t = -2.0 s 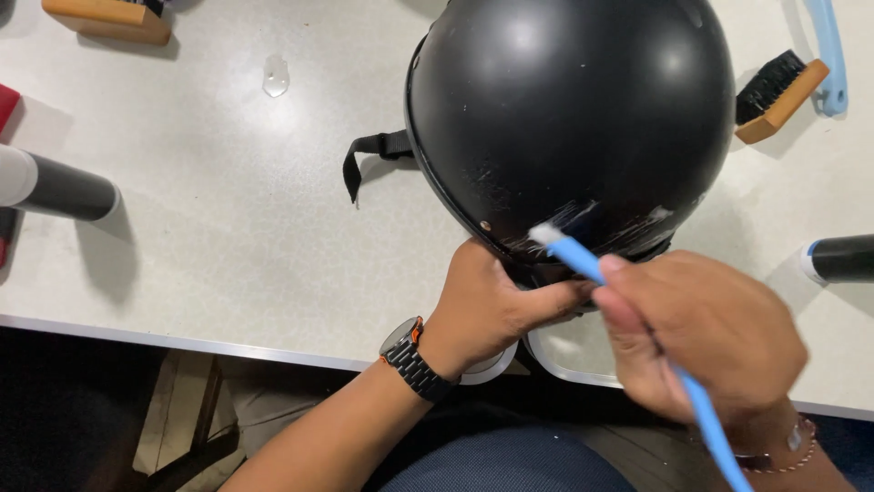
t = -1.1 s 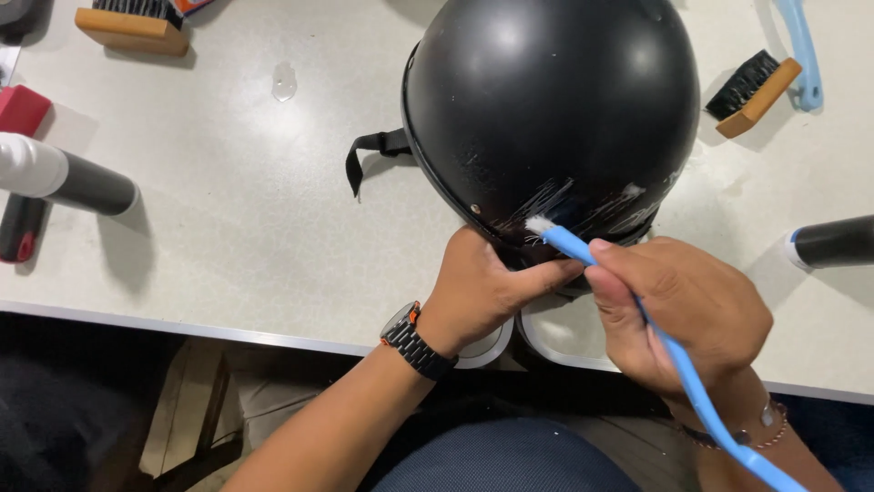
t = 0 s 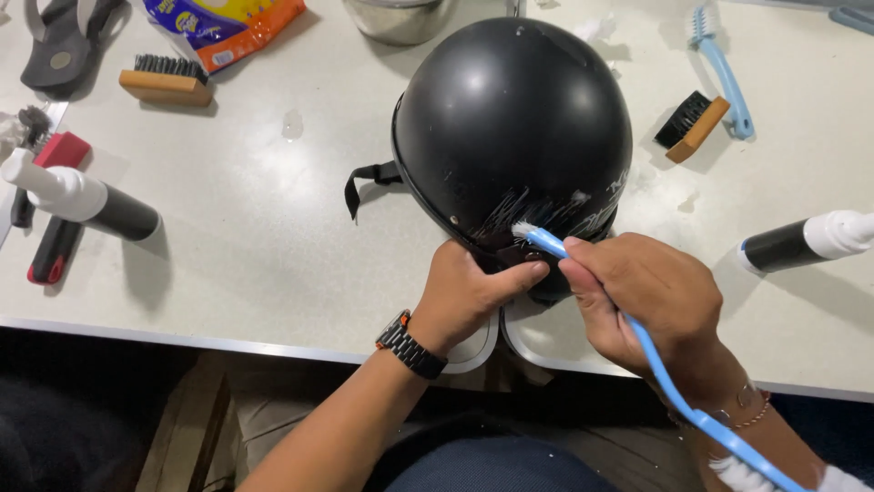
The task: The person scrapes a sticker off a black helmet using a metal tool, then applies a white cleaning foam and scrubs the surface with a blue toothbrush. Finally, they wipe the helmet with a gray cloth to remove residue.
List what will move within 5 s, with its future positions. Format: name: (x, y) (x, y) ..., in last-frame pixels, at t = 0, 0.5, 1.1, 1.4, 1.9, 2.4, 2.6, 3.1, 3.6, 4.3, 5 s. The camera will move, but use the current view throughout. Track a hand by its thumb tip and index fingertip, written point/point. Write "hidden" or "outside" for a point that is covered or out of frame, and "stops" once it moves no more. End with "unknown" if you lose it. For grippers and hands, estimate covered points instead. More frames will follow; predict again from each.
long blue double-ended brush: hidden outside hidden hidden hidden hidden hidden hidden (759, 317) (673, 219) outside
right hand: (580, 254)/(581, 246) (856, 184)/(823, 180) (594, 273)/(596, 256) (602, 268)/(605, 250) (607, 268)/(612, 251) (613, 263)/(619, 250) (607, 267)/(612, 249) (596, 273)/(596, 255) (588, 283)/(589, 268) (580, 288)/(576, 283) (717, 239)/(712, 217)

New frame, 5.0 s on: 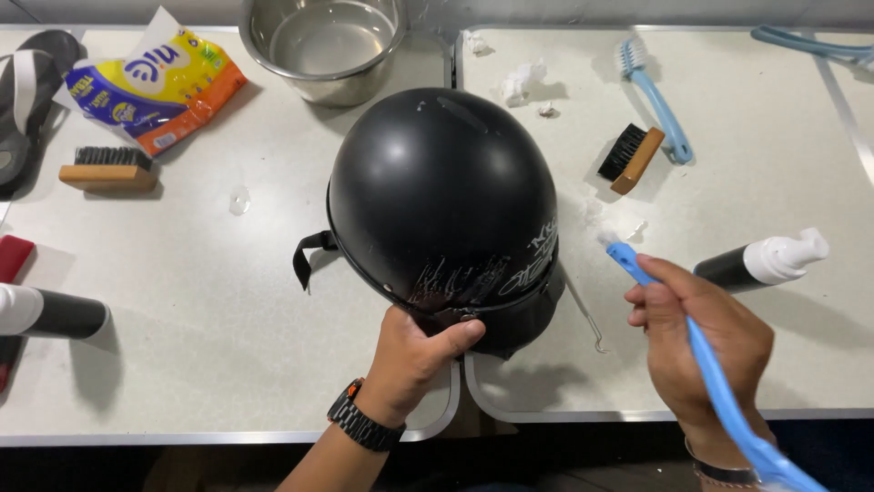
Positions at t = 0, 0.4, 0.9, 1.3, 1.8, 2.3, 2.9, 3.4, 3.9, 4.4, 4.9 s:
black helmet with white lettering: (444, 212) (427, 212) (408, 220) (408, 222) (403, 208) (400, 213) (367, 214) (366, 191) (378, 189) (374, 202) (380, 211)
long blue double-ended brush: (713, 376) (663, 355) (643, 281) (619, 247) stops
gray cloth: (554, 284) (554, 284) (554, 284) (554, 284) (510, 333) (502, 424) (627, 336) (462, 284) (446, 272) (478, 245) (513, 257)
left hand: (484, 321)/(474, 283) (431, 303)/(429, 276) (386, 306)/(388, 265) (390, 309)/(391, 260) (381, 292)/(393, 242) (379, 296)/(386, 238) (406, 295)/(391, 250) (437, 310)/(413, 256) (449, 319)/(416, 255) (450, 322)/(415, 255) (448, 333)/(400, 263)
right hand: (648, 285)/(643, 261) (625, 285)/(617, 269) (641, 245)/(586, 202) (596, 269)/(581, 271) (491, 332)/(493, 321) (598, 462)/(581, 462) (631, 278)/(605, 262) (412, 294)/(375, 281) (380, 333)/(350, 313) (421, 332)/(399, 315) (461, 404)/(445, 380)

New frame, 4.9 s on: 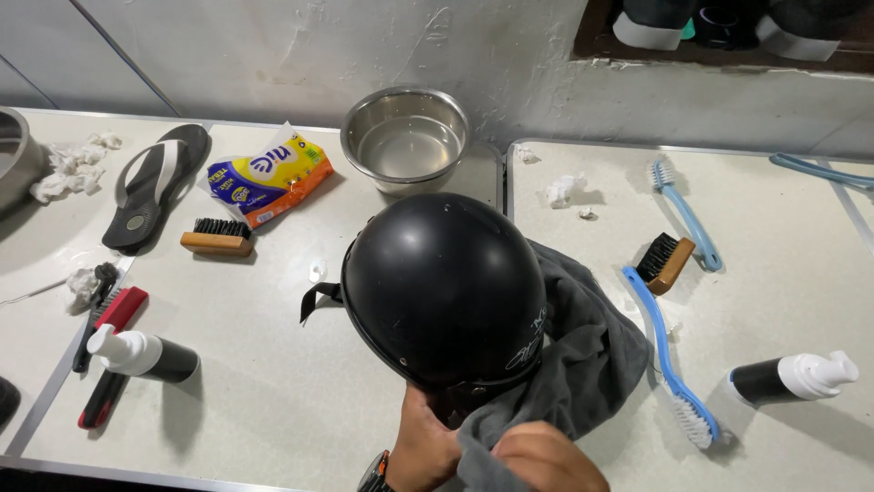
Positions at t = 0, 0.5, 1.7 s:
black helmet with white lettering: (444, 298) (442, 290) (467, 329)
gray cloth: (574, 362) (526, 317) (572, 324)
left hand: (499, 416)/(456, 345) (508, 421)/(472, 353) (473, 427)/(465, 356)
right hand: (515, 489)/(497, 463) (454, 376)/(435, 323) (605, 339)/(589, 309)

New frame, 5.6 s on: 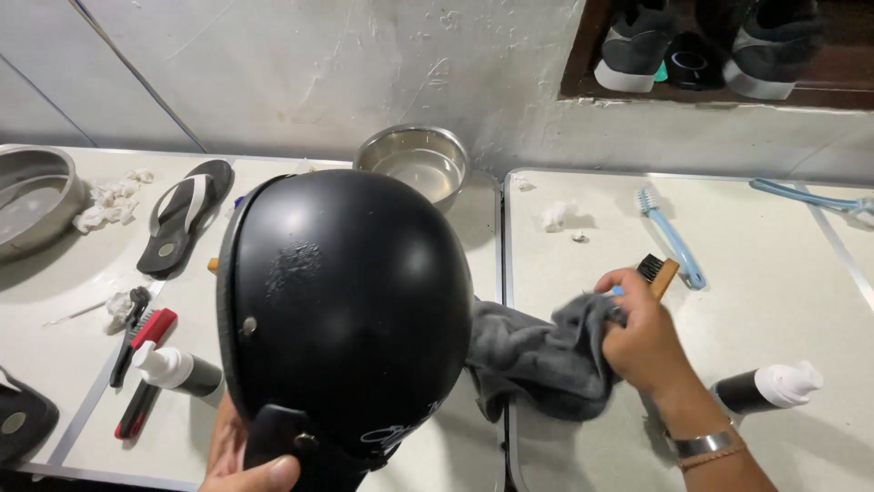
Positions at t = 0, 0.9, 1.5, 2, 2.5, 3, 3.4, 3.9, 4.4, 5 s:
black helmet with white lettering: (345, 321) (390, 295) (481, 335) (489, 334) (503, 338) (459, 332) (472, 336) (444, 330) (425, 321) (450, 328)
gray cloth: (546, 355) (513, 378) (569, 397) (619, 295) (516, 254) (518, 352) (522, 266) (498, 294) (524, 364) (540, 359)
left hand: (297, 461)/(294, 335) (347, 412)/(346, 291) (465, 428)/(459, 340) (470, 441)/(461, 350) (473, 439)/(481, 355) (443, 443)/(441, 353) (450, 447)/(443, 356) (430, 426)/(436, 351) (396, 397)/(400, 327) (398, 389)/(417, 332)
right hand: (613, 323)/(594, 293) (537, 416)/(496, 345) (570, 402)/(569, 367) (645, 290)/(672, 258) (540, 248)/(498, 231) (522, 400)/(514, 344) (530, 259)/(502, 228) (512, 328)/(501, 277) (523, 360)/(522, 322) (538, 348)/(535, 321)

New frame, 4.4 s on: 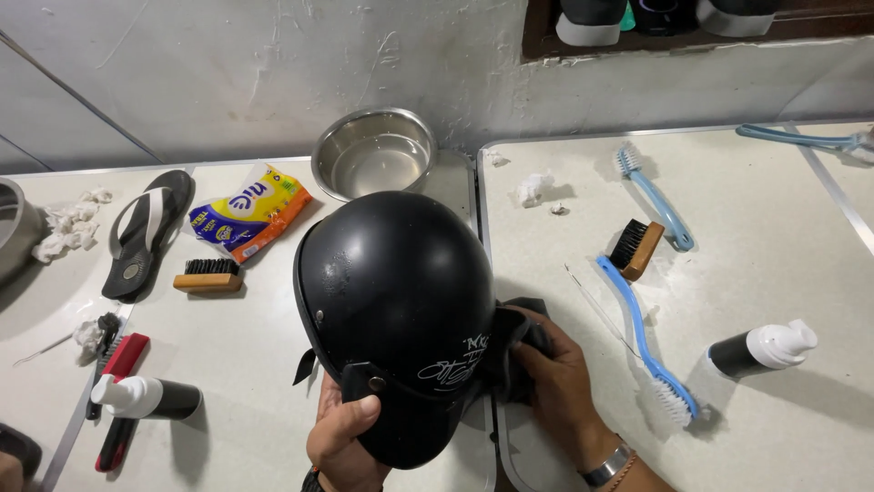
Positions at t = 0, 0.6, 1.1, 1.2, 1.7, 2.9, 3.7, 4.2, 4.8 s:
black helmet with white lettering: (396, 321) (427, 324) (423, 327) (425, 326) (426, 306) (433, 286) stops
gray cloth: (513, 348) (531, 341) (533, 341) (536, 339) (550, 337) (551, 323) stops
left hand: (370, 405)/(372, 329) (377, 394)/(394, 330) (378, 394)/(390, 342) (378, 390)/(389, 342) (384, 368)/(399, 340) (141, 399)/(133, 394) outside outside outside
right hand: (510, 346)/(506, 307) (526, 332)/(521, 303) (529, 332)/(529, 309) (532, 332)/(531, 309) (575, 340)/(575, 297) (518, 402)/(519, 346) stops

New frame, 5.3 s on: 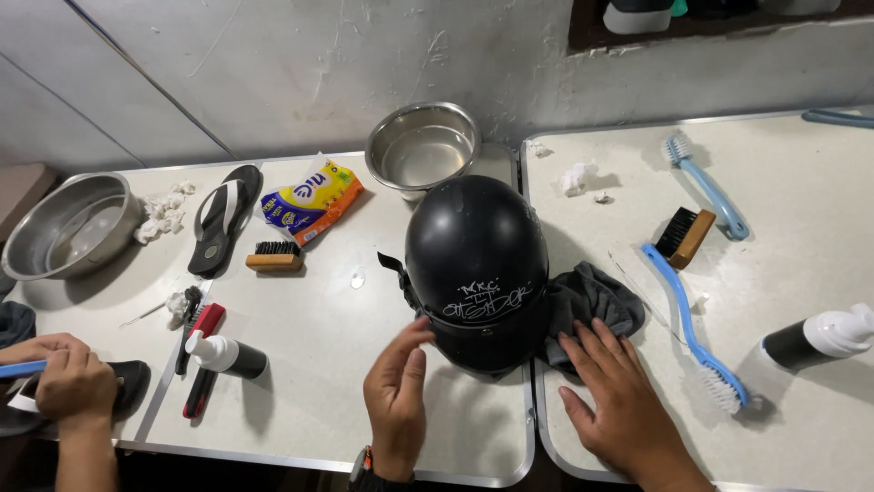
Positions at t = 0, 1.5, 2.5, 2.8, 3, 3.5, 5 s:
black helmet with white lettering: (477, 273) (475, 290) (481, 316) stops
left hand: (427, 350)/(437, 335) (473, 375)/(425, 337) (448, 406)/(443, 398) (424, 332)/(423, 310) (475, 314)/(480, 268) (493, 294)/(496, 255) (480, 289)/(493, 256)
right hand: (562, 389)/(560, 337) (587, 395)/(575, 342) (606, 311)/(604, 310) (621, 291)/(622, 303) (615, 289)/(609, 300) (621, 294)/(616, 294) (528, 344)/(519, 336)

